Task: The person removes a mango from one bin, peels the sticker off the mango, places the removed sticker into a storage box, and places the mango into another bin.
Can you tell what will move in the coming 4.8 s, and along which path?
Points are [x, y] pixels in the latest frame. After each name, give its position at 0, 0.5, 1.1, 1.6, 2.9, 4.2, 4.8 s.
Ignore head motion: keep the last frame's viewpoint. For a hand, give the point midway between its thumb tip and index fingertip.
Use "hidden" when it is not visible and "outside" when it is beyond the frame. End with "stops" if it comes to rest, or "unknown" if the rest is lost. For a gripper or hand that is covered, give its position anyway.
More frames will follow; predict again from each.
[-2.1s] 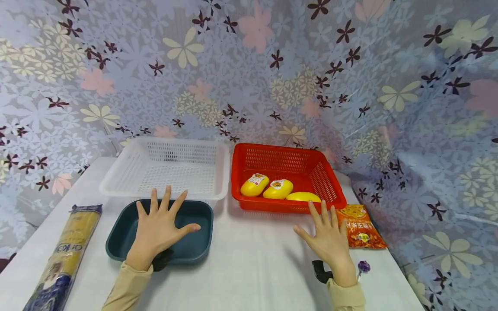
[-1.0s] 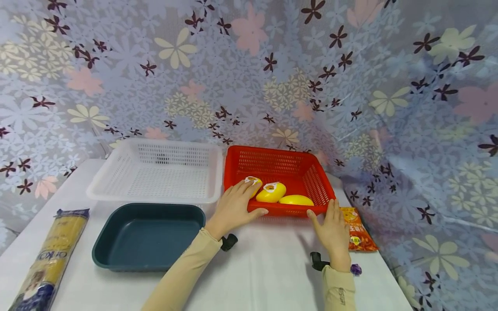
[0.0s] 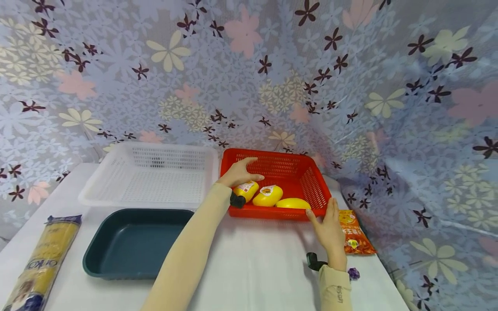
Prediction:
yellow mango: [246, 191] [246, 191] [246, 191] [250, 188] [254, 185] [259, 188] [258, 189]
white printed fruit sticker: [246, 187] [246, 187] [246, 187] [250, 186] [257, 177] [258, 181] [256, 183]
left hand: [267, 167] [267, 172] [266, 177] [262, 185] [267, 177] stops

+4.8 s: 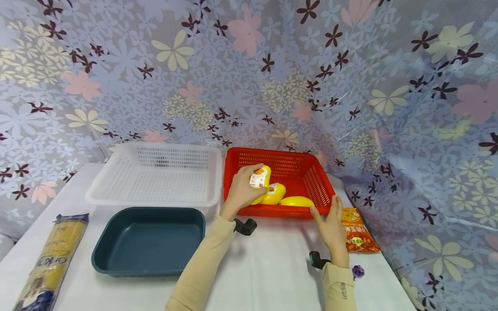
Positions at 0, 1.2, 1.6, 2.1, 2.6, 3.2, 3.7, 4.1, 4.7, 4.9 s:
yellow mango: [260, 184] [258, 209] [257, 220] [247, 239] [241, 248] [234, 250] stops
white printed fruit sticker: [258, 178] [256, 203] [255, 213] [246, 233] [239, 240] stops
left hand: [270, 176] [268, 201] [267, 210] [258, 230] [252, 236] [244, 239] [245, 239] [241, 235] stops
right hand: [329, 200] [328, 201] [329, 201] [329, 201] [326, 202] [318, 197] [289, 210] [264, 229] [246, 243] [243, 244]

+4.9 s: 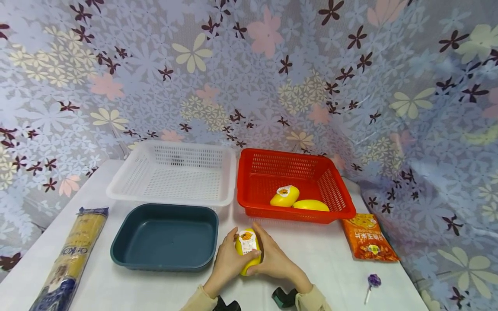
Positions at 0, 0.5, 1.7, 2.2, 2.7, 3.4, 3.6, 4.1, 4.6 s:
white printed fruit sticker: [248, 242] [249, 242] [250, 244] [251, 245] [253, 244] [246, 229] [238, 226] [219, 226] [204, 224]
left hand: [253, 238] [253, 237] [254, 231] [258, 232] [261, 232] [254, 214] [245, 213] [225, 212] [209, 212]

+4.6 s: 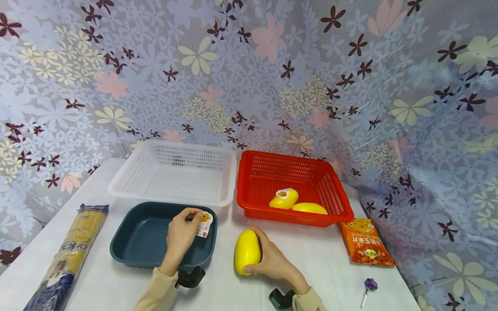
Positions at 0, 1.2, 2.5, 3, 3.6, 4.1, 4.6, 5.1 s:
left hand: [209, 211] [212, 219] [212, 217] [214, 220] [199, 210] [175, 197] [139, 190] [124, 186]

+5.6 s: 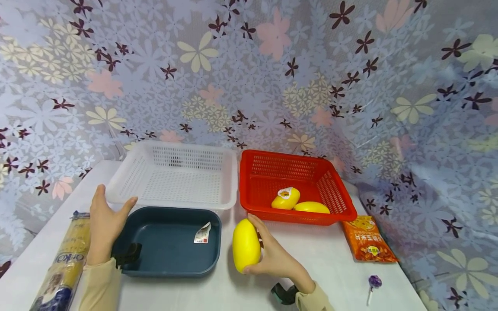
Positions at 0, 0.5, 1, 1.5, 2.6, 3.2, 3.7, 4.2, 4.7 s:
yellow mango: [246, 246] [232, 226] [227, 207] [220, 192] [205, 170] [199, 172] [195, 171] [183, 180] [182, 193]
right hand: [252, 240] [239, 219] [234, 201] [227, 186] [209, 165] [205, 166] [200, 165] [187, 174] [189, 182]

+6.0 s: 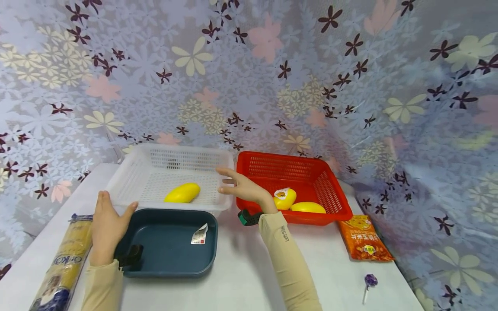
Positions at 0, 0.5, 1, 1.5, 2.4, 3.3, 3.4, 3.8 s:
left hand: [128, 197] [137, 199] [176, 198] [230, 224] [268, 226] [290, 191] [292, 186] [294, 170]
right hand: [224, 179] [240, 195] [268, 205] [299, 196] [340, 202] unknown

